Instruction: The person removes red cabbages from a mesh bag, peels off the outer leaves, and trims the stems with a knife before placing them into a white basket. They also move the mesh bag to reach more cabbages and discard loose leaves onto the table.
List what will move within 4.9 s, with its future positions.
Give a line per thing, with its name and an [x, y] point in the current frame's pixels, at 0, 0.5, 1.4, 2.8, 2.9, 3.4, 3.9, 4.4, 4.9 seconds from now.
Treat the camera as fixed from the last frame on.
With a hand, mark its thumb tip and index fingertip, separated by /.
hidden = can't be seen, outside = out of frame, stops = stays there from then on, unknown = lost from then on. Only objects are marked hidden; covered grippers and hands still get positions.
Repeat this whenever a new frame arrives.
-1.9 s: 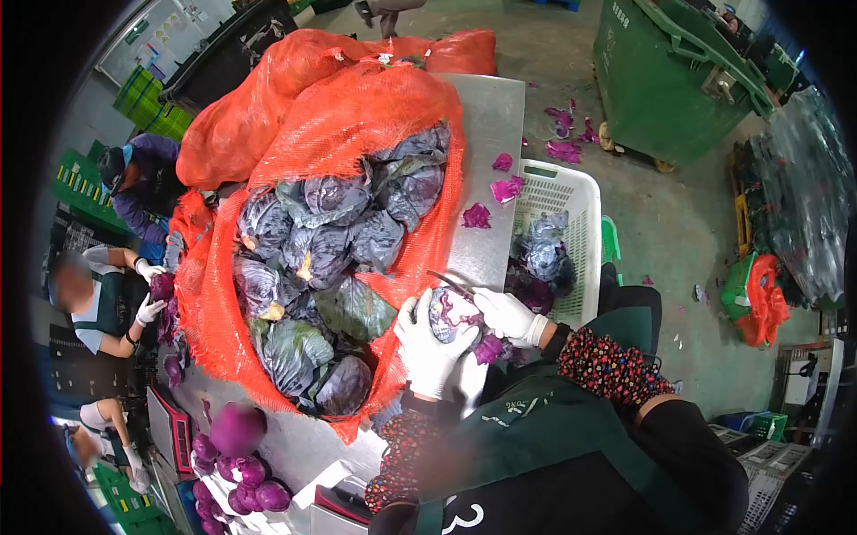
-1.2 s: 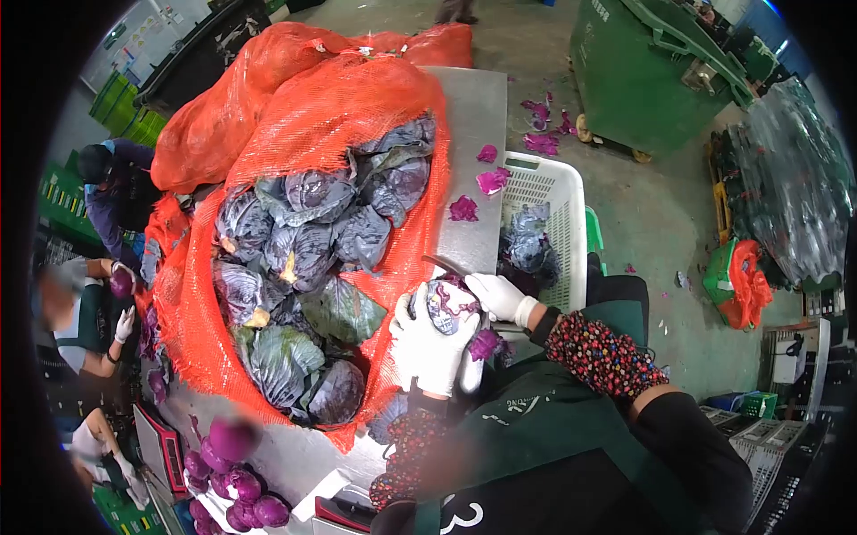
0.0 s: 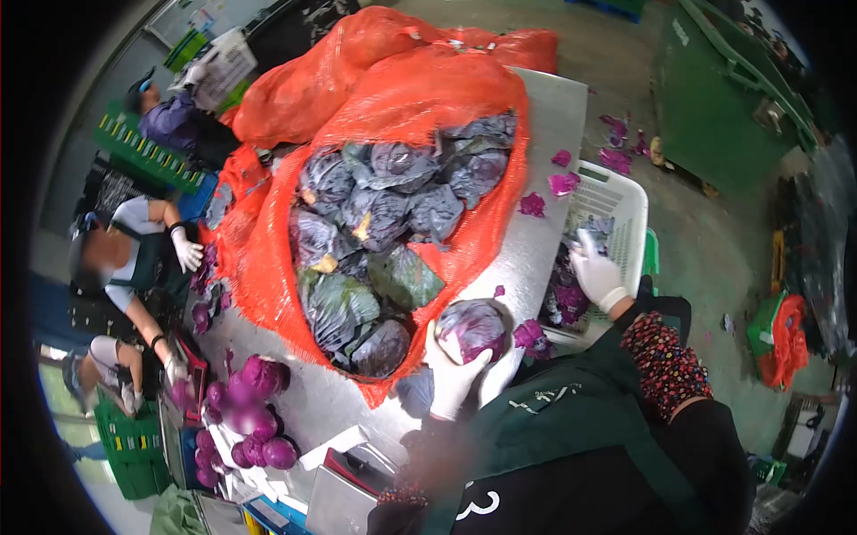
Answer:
small knife: [576, 241] [513, 290] [511, 266] hidden hidden hidden hidden [515, 287] [521, 245]
red cabbage: [473, 333] [510, 319] [501, 328] [512, 292] [507, 301] [489, 320] [509, 293] [515, 285] [515, 265]
left hand: [488, 353]/[433, 322] [520, 348]/[484, 292] [502, 374]/[481, 320] [535, 310]/[483, 273] [530, 322]/[480, 282] [500, 351]/[453, 310] [530, 317]/[475, 275] [542, 306]/[483, 274] [539, 278]/[483, 252]
right hand: [573, 258]/[576, 247] [527, 306]/[521, 291] [525, 276]/[526, 270] [550, 256]/[540, 259] [558, 254]/[549, 257] [594, 232]/[586, 230] [566, 276]/[557, 265] [539, 296]/[528, 261] [530, 256]/[524, 247]

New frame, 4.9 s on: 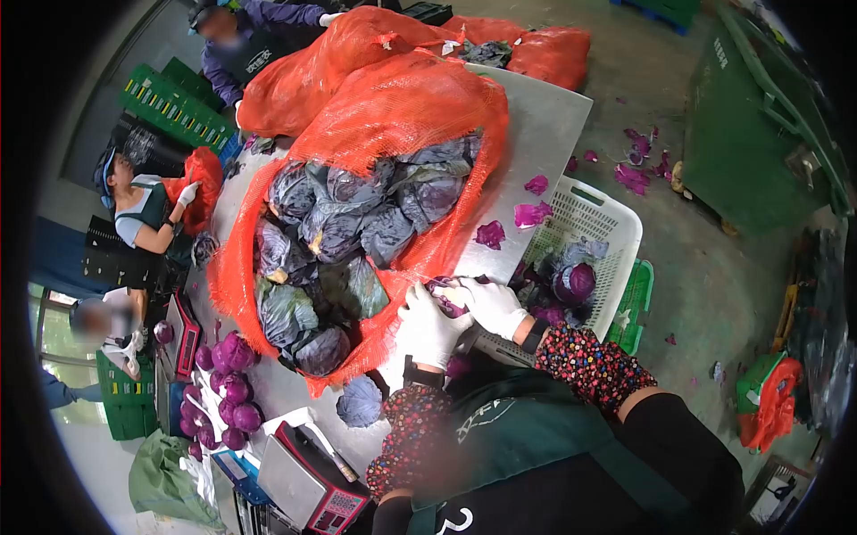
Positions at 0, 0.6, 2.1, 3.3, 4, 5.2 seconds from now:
small knife: [458, 280] [451, 274] hidden [437, 307] [471, 273] [445, 315]
red cabbage: [447, 300] [444, 304] [447, 325] [438, 331] [424, 342] [427, 337]
left hand: [471, 316]/[416, 283] [467, 317]/[414, 291] [459, 346]/[432, 303] [460, 352]/[407, 318] [443, 363]/[398, 330] [446, 366]/[401, 319]
right hand: [463, 293]/[463, 282] [465, 281]/[461, 272] [461, 313]/[456, 292] [460, 330]/[450, 306] [480, 292]/[493, 270] [455, 347]/[454, 311]

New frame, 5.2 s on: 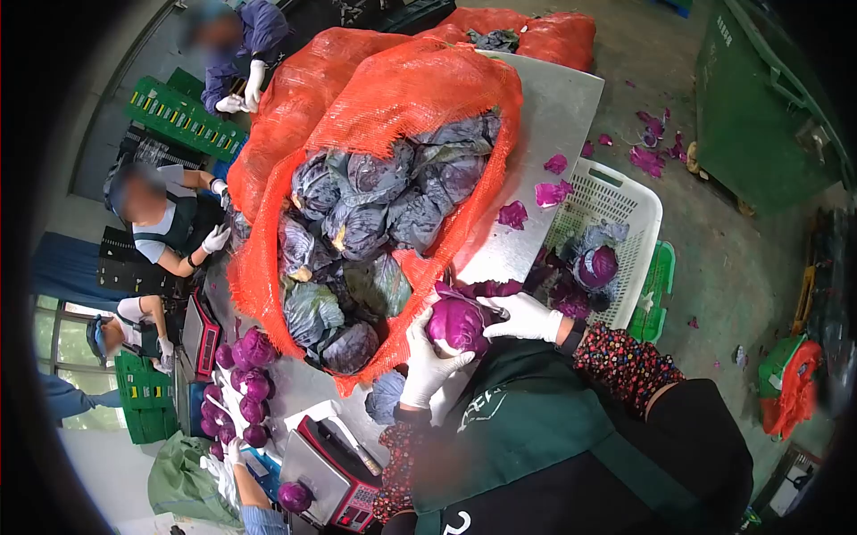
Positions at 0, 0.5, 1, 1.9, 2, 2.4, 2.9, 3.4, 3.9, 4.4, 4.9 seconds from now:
small knife: [474, 302] [484, 296] [494, 289] [498, 282] [499, 283] [508, 272] [555, 275] [501, 300] [573, 237] [472, 294] [449, 323]
red cabbage: [457, 326] [456, 350] [470, 320] [495, 320] [496, 318] [474, 333] [443, 340] [460, 358] [431, 346] [395, 388] [387, 376]
left hand: [477, 355]/[429, 308] [470, 364]/[435, 319] [475, 323]/[443, 297] [500, 325]/[460, 293] [502, 327]/[463, 291] [467, 324]/[442, 297] [395, 325]/[419, 302] [420, 326]/[452, 305] [413, 331]/[446, 312] [412, 347]/[447, 333] [414, 357]/[443, 330]
right hand: [486, 335]/[482, 298] [511, 298]/[510, 294] [499, 315]/[507, 287] [509, 313]/[513, 308] [511, 311]/[515, 306] [512, 306]/[515, 305] [551, 294]/[558, 276] [509, 324]/[487, 291] [576, 264]/[580, 248] [478, 340]/[467, 321] [466, 365]/[461, 337]

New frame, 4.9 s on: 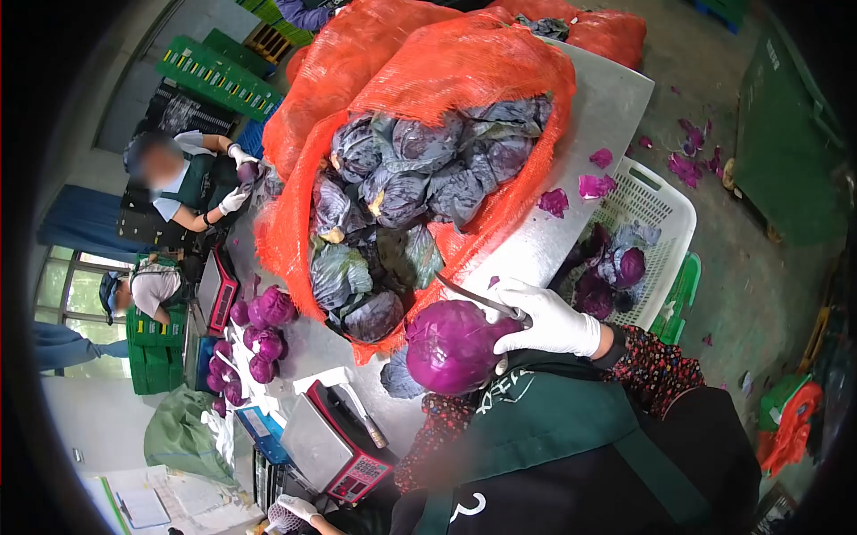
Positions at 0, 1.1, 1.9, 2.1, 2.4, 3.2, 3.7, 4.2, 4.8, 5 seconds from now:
small knife: [487, 301] [495, 282] [487, 325] [494, 316] [480, 322] [414, 289] [362, 319] [431, 301] [528, 275] [522, 263]
red cabbage: [454, 348] [430, 383] [320, 391] [303, 361] [186, 366] [186, 366] [186, 366] hidden hidden hidden
red cabbage: [372, 316] [372, 316] [372, 316] [372, 316] [372, 316] [383, 308] [375, 320] [493, 308] [489, 298] [493, 295]
left hand: [443, 332]/[476, 308] [476, 385]/[405, 312] [315, 394]/[332, 378] [314, 380]/[322, 372] [385, 323]/[362, 303] [410, 321]/[364, 308] [355, 319]/[355, 319] [480, 348]/[444, 302] [490, 321]/[454, 281] [508, 316]/[458, 271]
right hand: [498, 347]/[498, 317] [504, 306]/[489, 319] [495, 337]/[504, 331] [505, 332]/[513, 327] [492, 337]/[498, 333] [412, 303]/[412, 296] [370, 322]/[358, 301] [523, 307]/[519, 287] [534, 303]/[529, 272] [544, 293]/[539, 260]

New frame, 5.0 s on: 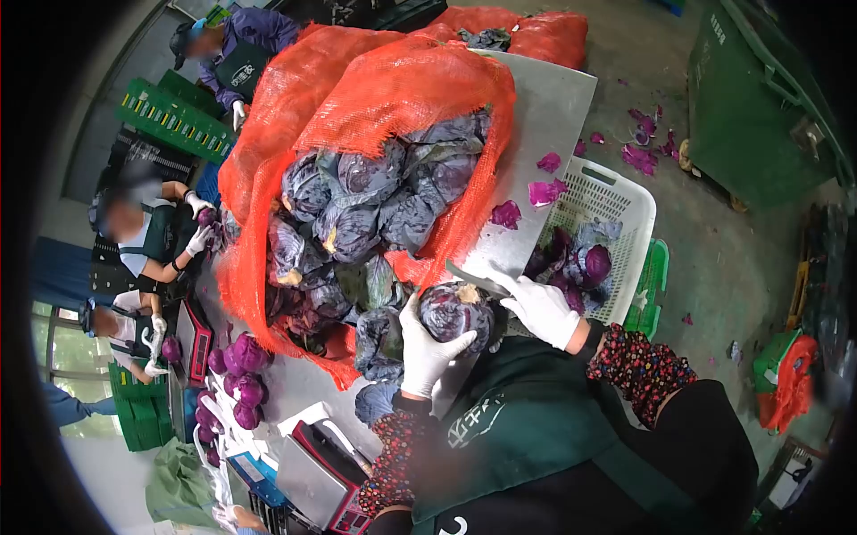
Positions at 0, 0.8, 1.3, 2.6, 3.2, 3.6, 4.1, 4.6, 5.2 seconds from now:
small knife: [478, 281] [465, 276] hidden [483, 254] [451, 286] [451, 298] [441, 272] [481, 286] [464, 305]
red cabbage: [455, 316] [467, 307] [452, 331] [466, 283] [423, 315] [439, 329] [450, 319] [419, 343] [451, 318]
left hand: [471, 335]/[416, 298] [488, 321]/[444, 285] [466, 364]/[417, 319] [496, 304]/[442, 267] [403, 349]/[382, 322] [443, 334]/[394, 318] [460, 314]/[409, 300] [411, 360]/[388, 352] [465, 339]/[411, 295]
right hand: [504, 307]/[494, 276] [503, 287]/[504, 275] [573, 257]/[576, 256] [507, 273]/[509, 269] [465, 306]/[459, 280] [473, 318]/[462, 298] [468, 290]/[458, 279] [498, 295]/[497, 297] [484, 315]/[474, 285]

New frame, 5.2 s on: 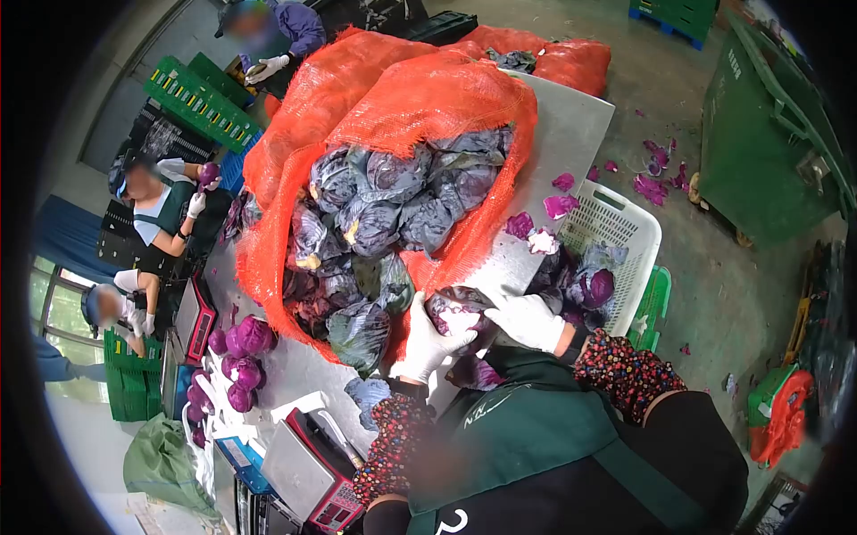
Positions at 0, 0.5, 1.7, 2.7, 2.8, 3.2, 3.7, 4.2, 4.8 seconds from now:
small knife: [474, 304] [445, 286] hidden [460, 307] [461, 304] [484, 267] [472, 301] [476, 314] [495, 296]
red cabbage: [459, 318] [460, 316] [483, 309] [459, 323] [459, 322] [473, 314] [455, 330] [465, 323] [489, 308]
left hand: [472, 336]/[424, 291] [470, 332]/[432, 287] [498, 337]/[452, 291] [487, 340]/[430, 298] [487, 339]/[432, 297] [496, 333]/[439, 298] [471, 356]/[420, 312] [489, 343]/[433, 308] [508, 326]/[463, 294]
right hand: [492, 315]/[485, 286] [473, 297]/[458, 285] [510, 279]/[511, 273] [479, 323]/[474, 295] [478, 318]/[474, 289] [495, 294]/[493, 290] [493, 320]/[487, 297] [491, 333]/[496, 304] [513, 311]/[512, 304]

